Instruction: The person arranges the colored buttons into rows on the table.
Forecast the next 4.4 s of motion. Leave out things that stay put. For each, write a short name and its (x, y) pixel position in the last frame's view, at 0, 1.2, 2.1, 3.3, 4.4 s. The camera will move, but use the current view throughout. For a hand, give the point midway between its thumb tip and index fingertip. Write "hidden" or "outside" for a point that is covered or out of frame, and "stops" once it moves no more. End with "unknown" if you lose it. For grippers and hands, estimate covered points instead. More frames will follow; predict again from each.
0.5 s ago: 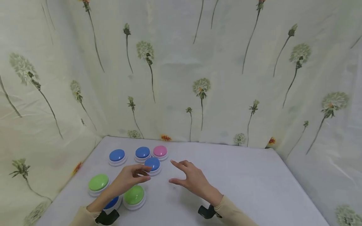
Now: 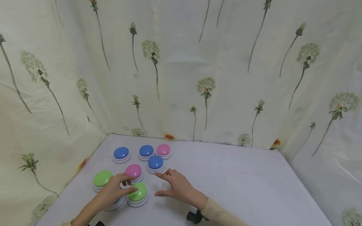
green button with white base: (138, 194) (138, 195) (167, 187) (195, 170) (193, 164)
left hand: (146, 182) (142, 196) (169, 187) (197, 172) (196, 167)
right hand: (163, 181) (152, 193) (179, 186) (206, 172) (205, 165)

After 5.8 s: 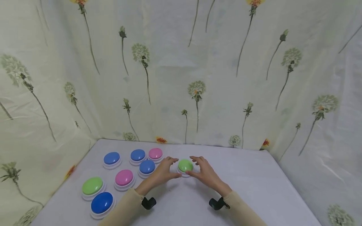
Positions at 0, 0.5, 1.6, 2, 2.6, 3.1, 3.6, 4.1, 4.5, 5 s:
light blue button with white base: (147, 168) (147, 168) (147, 168) (147, 168) (147, 167) (147, 167) (149, 168) (155, 166) (162, 166) (172, 177)
left hand: (187, 165) (184, 174) (157, 164) (151, 162) (152, 169) (152, 169) (154, 171) (159, 168) (167, 167) (175, 179)
right hand: (195, 163) (190, 172) (172, 164) (166, 162) (159, 168) (158, 168) (160, 170) (167, 168) (174, 168) (184, 177)

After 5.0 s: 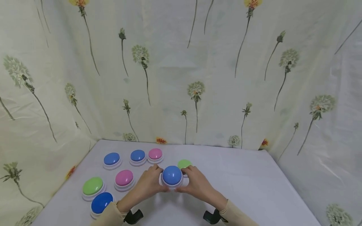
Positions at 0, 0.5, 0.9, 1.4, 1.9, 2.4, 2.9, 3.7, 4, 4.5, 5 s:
light blue button with white base: (172, 176) (186, 184) (198, 186) (205, 183) (207, 181) (208, 176) (208, 170) stops
left hand: (175, 178) (188, 185) (200, 188) (208, 186) (210, 184) (209, 179) (209, 178) (209, 176) (208, 178) (197, 192) (174, 211)
right hand: (184, 177) (197, 185) (209, 187) (216, 185) (218, 183) (219, 177) (219, 172) (218, 169) (213, 169) (197, 179) (182, 195)

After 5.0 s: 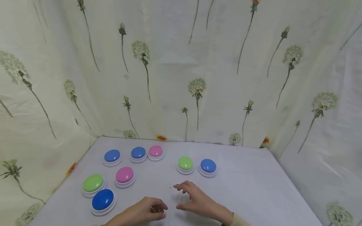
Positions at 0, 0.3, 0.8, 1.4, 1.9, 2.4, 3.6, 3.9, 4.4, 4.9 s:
dark blue button with white base: (103, 201) (103, 201) (103, 201) (103, 201) (103, 201) (103, 201) (122, 198) (137, 197) (163, 196) (187, 199)
left hand: (174, 209) (162, 210) (136, 204) (104, 204) (108, 201) (109, 198) (128, 194) (142, 192) (167, 193) (192, 195)
right hand: (182, 193) (172, 199) (152, 198) (138, 194) (127, 199) (119, 197) (136, 194) (150, 193) (175, 194) (199, 197)

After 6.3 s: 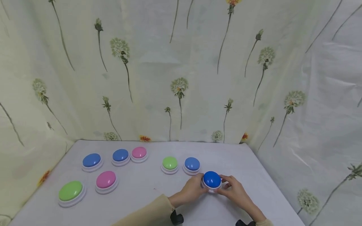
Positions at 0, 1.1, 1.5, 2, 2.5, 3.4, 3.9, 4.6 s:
dark blue button with white base: (212, 180) (214, 178) (214, 171) (214, 167) stops
left hand: (212, 180) (217, 190) (218, 184) (218, 185) (218, 186) (187, 203) (165, 215) (128, 198)
right hand: (221, 180) (226, 179) (226, 172) (226, 169) (225, 166) (188, 182) (169, 198) (155, 194)

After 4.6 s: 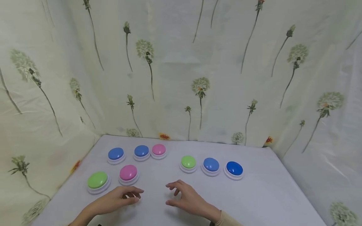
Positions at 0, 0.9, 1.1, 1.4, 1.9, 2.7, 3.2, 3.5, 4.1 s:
pink button with white base: (128, 174) (128, 174) (128, 174) (129, 174) (129, 174) (135, 175) (150, 178) (164, 182) (201, 194)
left hand: (149, 192) (128, 176) (130, 173) (133, 172) (134, 174) (139, 176) (153, 179) (167, 183) (203, 193)
right hand: (174, 191) (151, 177) (148, 175) (144, 172) (142, 172) (147, 174) (162, 177) (176, 182) (211, 193)

